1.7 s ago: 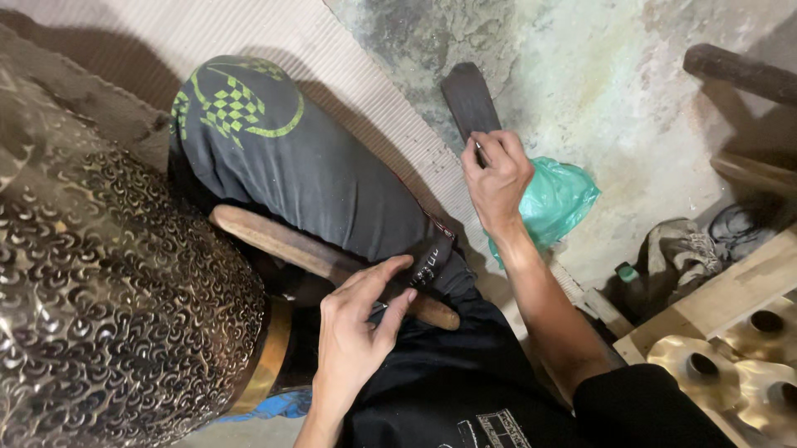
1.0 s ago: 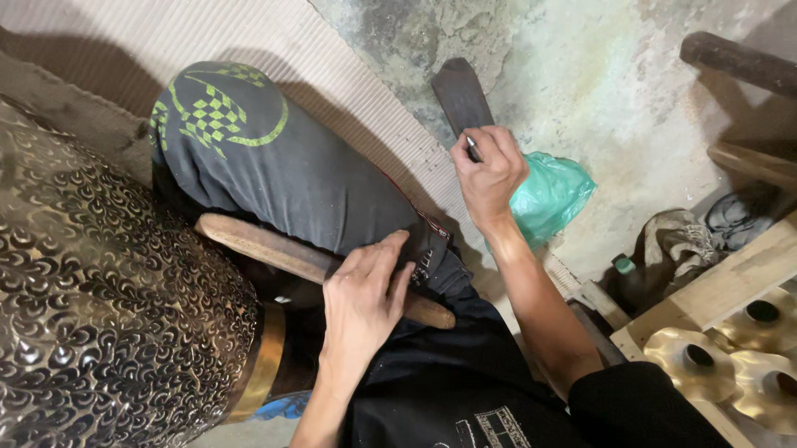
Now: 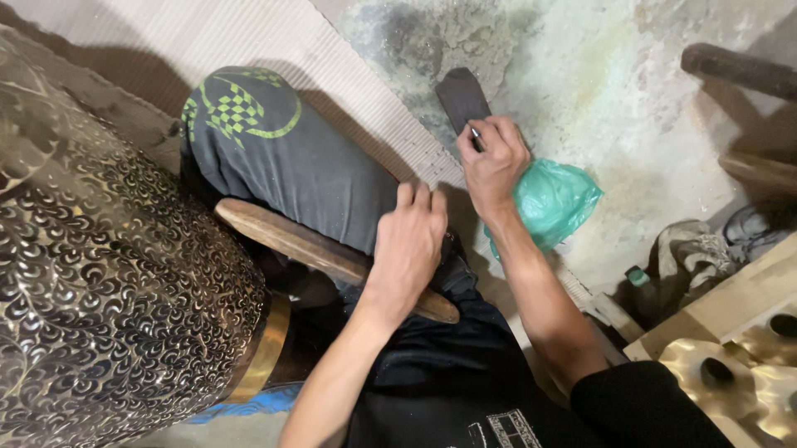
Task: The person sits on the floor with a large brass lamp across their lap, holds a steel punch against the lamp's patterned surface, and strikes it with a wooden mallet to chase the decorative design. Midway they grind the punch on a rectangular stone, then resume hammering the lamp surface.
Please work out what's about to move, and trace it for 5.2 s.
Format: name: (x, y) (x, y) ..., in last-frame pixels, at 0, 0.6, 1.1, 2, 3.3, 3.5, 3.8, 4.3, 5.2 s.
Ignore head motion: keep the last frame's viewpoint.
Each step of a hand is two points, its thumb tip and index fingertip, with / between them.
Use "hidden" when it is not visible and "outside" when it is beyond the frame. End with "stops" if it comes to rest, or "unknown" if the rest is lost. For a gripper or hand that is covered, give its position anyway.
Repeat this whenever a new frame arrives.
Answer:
small steel punch: (476, 138) (473, 139) (474, 137) (472, 118) (473, 117) (480, 136) (472, 115) (479, 129) (483, 140)
left hand: (425, 225)/(432, 201) (433, 175)/(436, 159) (430, 170)/(431, 159) (430, 162)/(430, 153) (431, 160)/(430, 150) (431, 158)/(431, 148) stops
right hand: (469, 128)/(473, 122) (465, 130)/(470, 125) (466, 126)/(472, 124) (462, 112)/(468, 108) (463, 110)/(470, 105) (470, 125)/(475, 120) (463, 111)/(470, 107) (469, 121)/(476, 116) (470, 124)/(475, 119)

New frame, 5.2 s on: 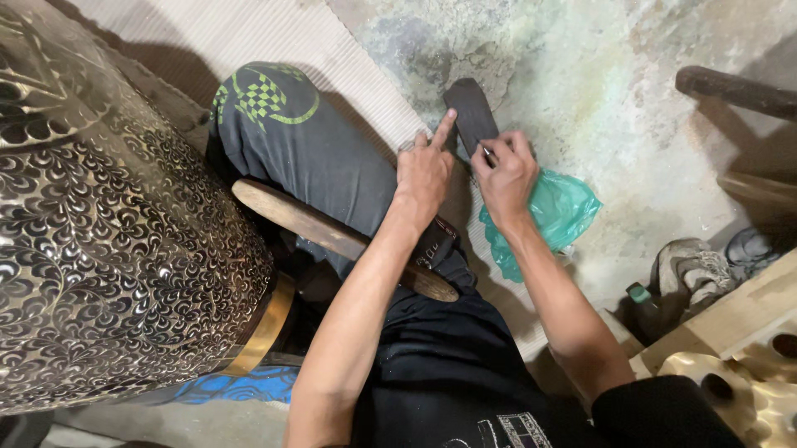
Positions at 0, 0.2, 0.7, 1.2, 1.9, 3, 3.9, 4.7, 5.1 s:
small steel punch: (488, 156) (479, 132) (480, 133) (484, 146) (483, 138) (484, 148) (489, 154) (489, 145) (490, 113)
left hand: (439, 168)/(438, 162) (437, 171)/(437, 163) (437, 168)/(437, 162) (439, 165)/(437, 161) (436, 167)/(435, 162) (436, 161)/(435, 157) (438, 162)/(437, 155) (438, 162)/(440, 152) (433, 159)/(441, 140)
right hand: (476, 140)/(481, 136) (468, 120)/(473, 115) (470, 125)/(475, 120) (474, 130)/(479, 125) (472, 130)/(477, 127) (474, 135)/(480, 131) (476, 136)/(482, 133) (476, 126)/(481, 121) (473, 87)/(478, 84)

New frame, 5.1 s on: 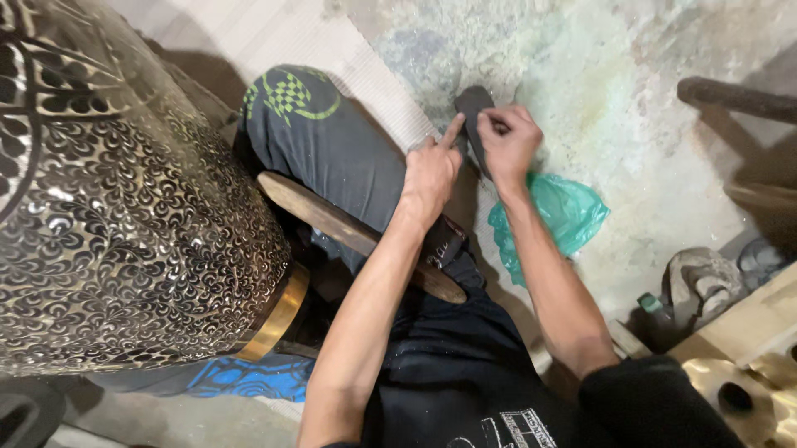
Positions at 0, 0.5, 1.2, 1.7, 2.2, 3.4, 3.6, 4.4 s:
small steel punch: (497, 126) (462, 179) (448, 237) (448, 244) (444, 246) (528, 153) (518, 147) (516, 167)
left hand: (441, 171)/(450, 153) (464, 186)/(469, 170) (423, 224)/(447, 226) (434, 244)/(442, 232) (435, 247)/(439, 233) (441, 234)/(435, 208) (451, 242)/(450, 217) (447, 243)/(446, 218)
right hand: (480, 101)/(485, 98) (479, 191)/(470, 183) (467, 240)/(457, 223) (469, 246)/(456, 227) (464, 248)/(440, 240) (517, 138)/(518, 132) (510, 138)/(514, 131) (510, 160)/(513, 157)

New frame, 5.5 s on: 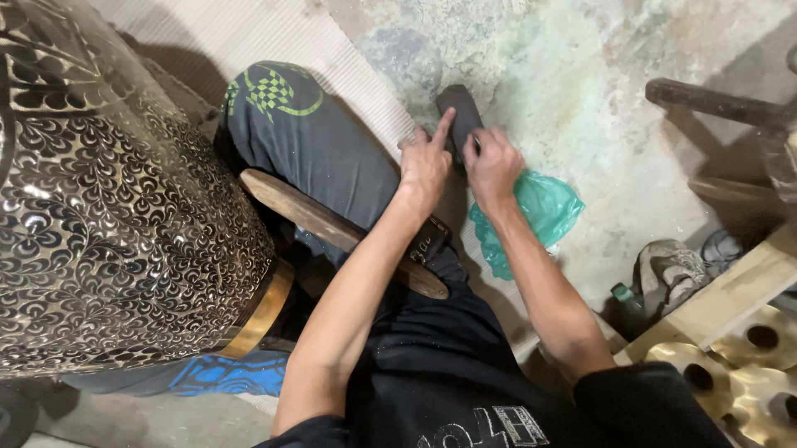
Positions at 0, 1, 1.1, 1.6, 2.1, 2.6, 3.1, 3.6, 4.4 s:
small steel punch: (476, 146) (470, 129) (475, 151) (478, 164) (479, 163) (476, 145) (469, 127) (468, 117) (470, 127)
right hand: (467, 127)/(470, 125) (460, 117)/(465, 115) (466, 137)/(469, 133) (470, 146)/(472, 143) (471, 150)/(474, 147) (466, 129)/(469, 127) (460, 111)/(462, 110) stops

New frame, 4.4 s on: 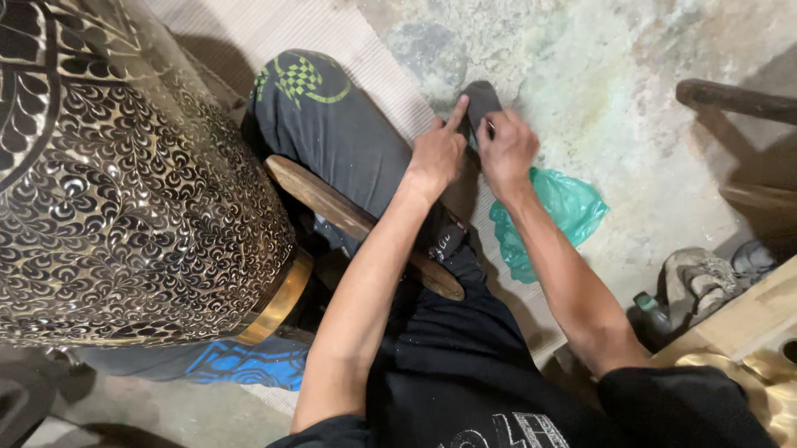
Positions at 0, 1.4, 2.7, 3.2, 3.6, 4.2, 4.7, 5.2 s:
small steel punch: (489, 129) (490, 135) (499, 153) (504, 162) (503, 160) (495, 134) (461, 161) (441, 214)
left hand: (456, 160)/(459, 148) (453, 155)/(455, 145) (456, 151)/(459, 145) (459, 151)/(459, 147) (458, 151)/(459, 148) (458, 149)/(458, 143) (465, 167)/(460, 132) (427, 211)/(430, 194)
right hand: (480, 114)/(484, 114) (483, 124)/(487, 122) (490, 135)/(493, 133) (492, 141)/(496, 139) (492, 141)/(496, 137) (486, 120)/(490, 116) (483, 160)/(464, 153) (452, 200)/(426, 203)

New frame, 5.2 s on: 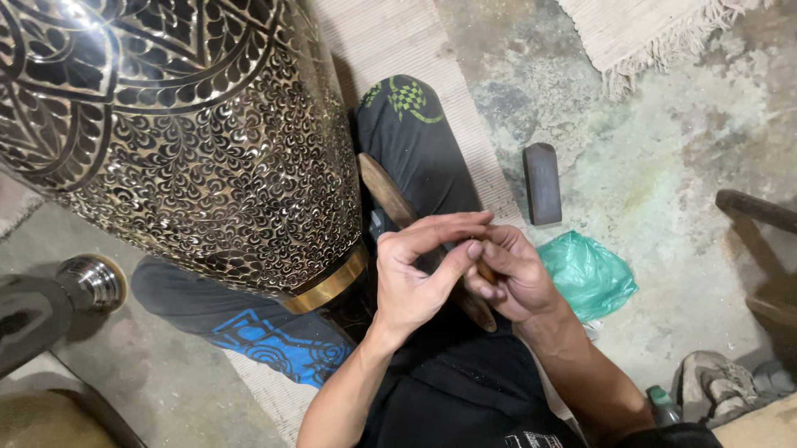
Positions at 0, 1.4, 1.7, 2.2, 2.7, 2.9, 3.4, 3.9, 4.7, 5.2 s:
small steel punch: (481, 253) (556, 217) (541, 218) (533, 226) (530, 214) (532, 232) (534, 205) (533, 181) (536, 191) (534, 176)
left hand: (473, 243)/(480, 229) (506, 235)/(493, 192) (491, 239)/(499, 214) (497, 239)/(517, 203) (491, 240)/(513, 199) (497, 239)/(517, 196) (494, 226)/(505, 186) (491, 224)/(496, 201) (494, 225)/(499, 210) (493, 225)/(498, 215)
right hand: (491, 245)/(465, 242) (538, 203)/(541, 193) (535, 204)/(540, 200) (528, 216)/(533, 213) (526, 204)/(532, 204) (528, 216)/(532, 216) (529, 193)/(533, 194) (530, 168)/(533, 169) (529, 176)/(533, 173) (529, 167)/(533, 168)

